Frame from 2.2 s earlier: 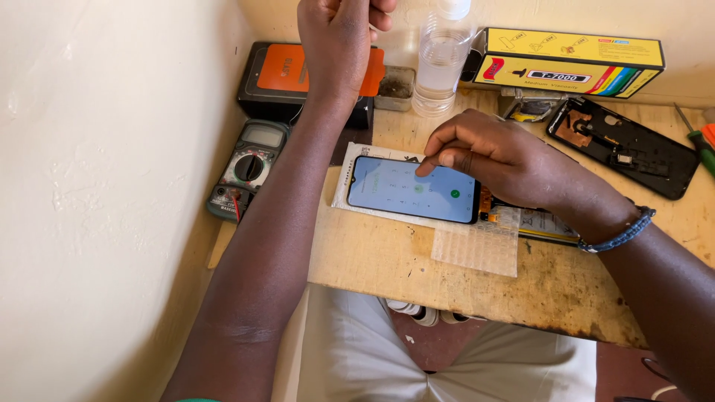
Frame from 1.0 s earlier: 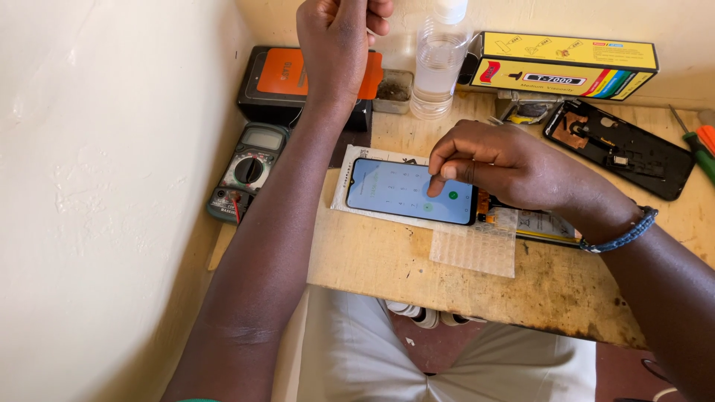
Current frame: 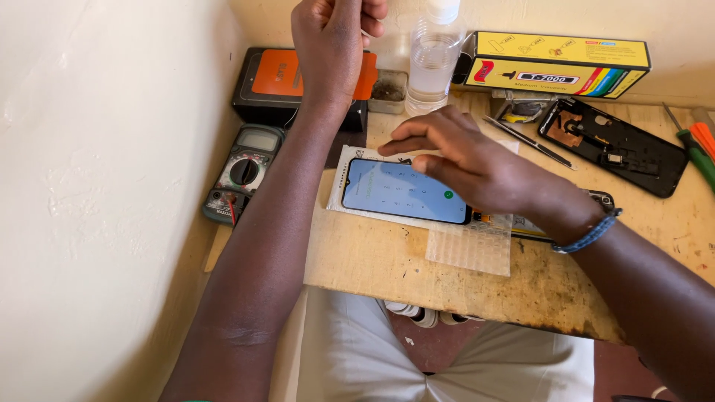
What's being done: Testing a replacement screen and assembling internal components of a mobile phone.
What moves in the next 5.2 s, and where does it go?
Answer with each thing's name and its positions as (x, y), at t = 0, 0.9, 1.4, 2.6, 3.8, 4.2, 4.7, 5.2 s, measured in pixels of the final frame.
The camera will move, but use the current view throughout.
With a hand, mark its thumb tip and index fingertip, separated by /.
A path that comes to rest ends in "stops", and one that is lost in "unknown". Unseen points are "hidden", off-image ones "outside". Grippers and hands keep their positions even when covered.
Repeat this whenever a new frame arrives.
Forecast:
right hand: (413, 162)/(393, 139) (404, 165)/(381, 152) (406, 166)/(381, 154) (429, 138)/(408, 128) (405, 171)/(382, 155) (403, 172)/(382, 156) (402, 171)/(384, 150) (403, 171)/(383, 151)

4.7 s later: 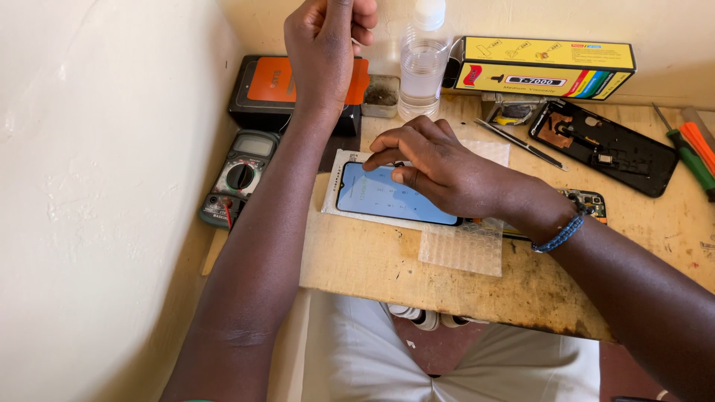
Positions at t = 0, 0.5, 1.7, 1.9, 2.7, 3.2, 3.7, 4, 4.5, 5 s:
left hand: outside/(372, 19) outside/(373, 23) outside/(370, 21) outside/(373, 18) outside/(373, 23) outside/(371, 22) outside/(374, 19) outside/(371, 23) outside/(381, 35) (488, 70)/(457, 118)
right hand: (390, 173)/(373, 153) (392, 173)/(372, 154) (457, 139)/(452, 154) (483, 154)/(469, 162) (467, 171)/(456, 178) (490, 157)/(477, 166) (479, 172)/(467, 177) (472, 183)/(457, 192) (563, 137)/(539, 141) (563, 132)/(541, 138)

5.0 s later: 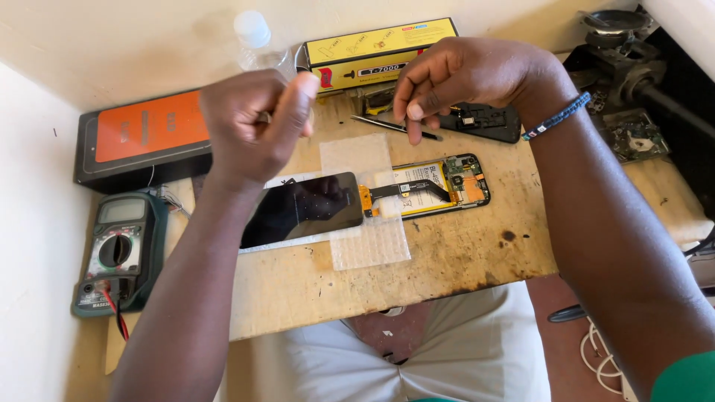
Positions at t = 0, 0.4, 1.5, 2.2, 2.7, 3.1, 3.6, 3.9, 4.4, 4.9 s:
open phone body with exposed battery: (430, 186) (430, 186) (430, 186) (446, 190) (448, 190) (446, 190) (432, 187) (435, 186) (423, 180) (423, 180)
left hand: (303, 82)/(301, 133) (373, 133)/(359, 152) (445, 184)/(445, 179) (433, 165)/(446, 170) (439, 161)/(449, 169) (440, 162)/(447, 168) (430, 166)/(422, 169) (439, 219)/(412, 171) (429, 212)/(404, 156) (428, 213)/(407, 157)
right hand: (412, 115)/(399, 124) (411, 117)/(401, 124) (434, 120)/(424, 130) (440, 120)/(432, 125) (444, 117)/(431, 123) (442, 119)/(429, 122) (460, 151)/(449, 150) (455, 146)/(446, 154) (433, 142)/(434, 145) (431, 143)/(432, 147)

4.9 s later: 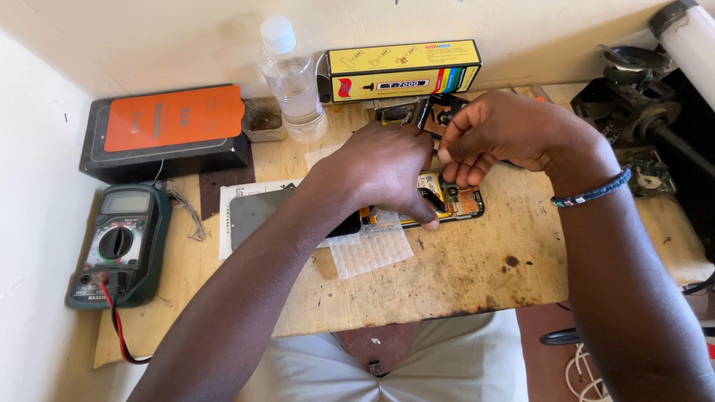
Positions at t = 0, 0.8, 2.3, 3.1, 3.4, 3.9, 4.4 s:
open phone body with exposed battery: (432, 198) (432, 197) (434, 198) (451, 210) (465, 209) stops
left hand: (435, 231)/(418, 173) (443, 227)/(419, 171) (432, 224)/(451, 189) (449, 201)/(449, 199) (447, 195)/(452, 204) (432, 199)/(442, 208) (449, 196)/(447, 206)
right hand: (443, 161)/(444, 165) (431, 141)/(436, 159) (444, 123)/(451, 151) (452, 136)/(456, 160) (447, 133)/(458, 159) (438, 135)/(452, 159) (435, 135)/(435, 148)

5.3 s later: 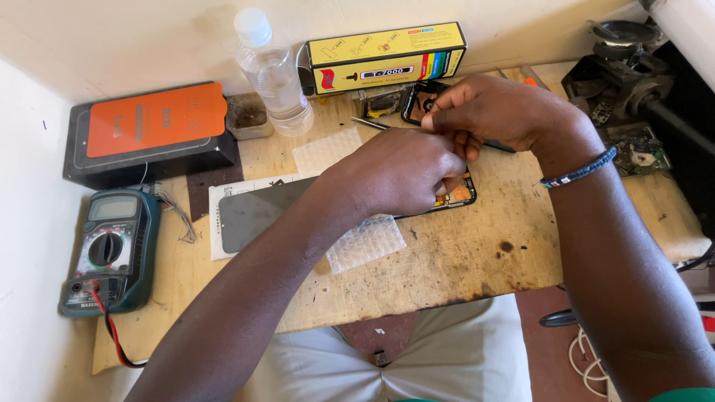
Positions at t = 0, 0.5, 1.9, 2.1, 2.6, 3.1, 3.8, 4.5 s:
open phone body with exposed battery: (446, 198) (446, 198) (446, 198) (446, 198) (446, 198) (464, 196) stops
left hand: (428, 185)/(430, 194) (432, 186)/(440, 184) (436, 189)/(461, 165) (435, 188)/(466, 162) (442, 181)/(464, 168) (446, 176)/(444, 180) (455, 180)/(448, 179) (449, 173)/(450, 174)
right hand: (425, 123)/(426, 145) (425, 124)/(429, 148) (420, 125)/(432, 147) (421, 125)/(435, 148) (421, 124)/(435, 148) (425, 117)/(428, 138) (426, 115)/(437, 134) (427, 113)/(435, 134)

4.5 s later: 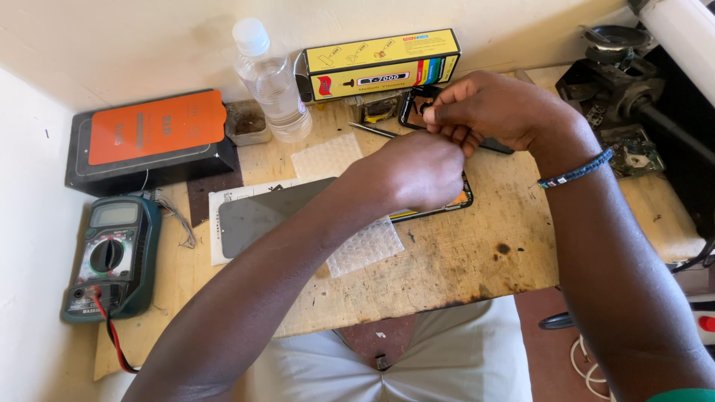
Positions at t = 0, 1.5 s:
open phone body with exposed battery: (456, 200) (400, 199)
left hand: (445, 176)/(446, 178) (387, 131)/(362, 145)
right hand: (423, 118)/(430, 138) (403, 134)/(401, 137)

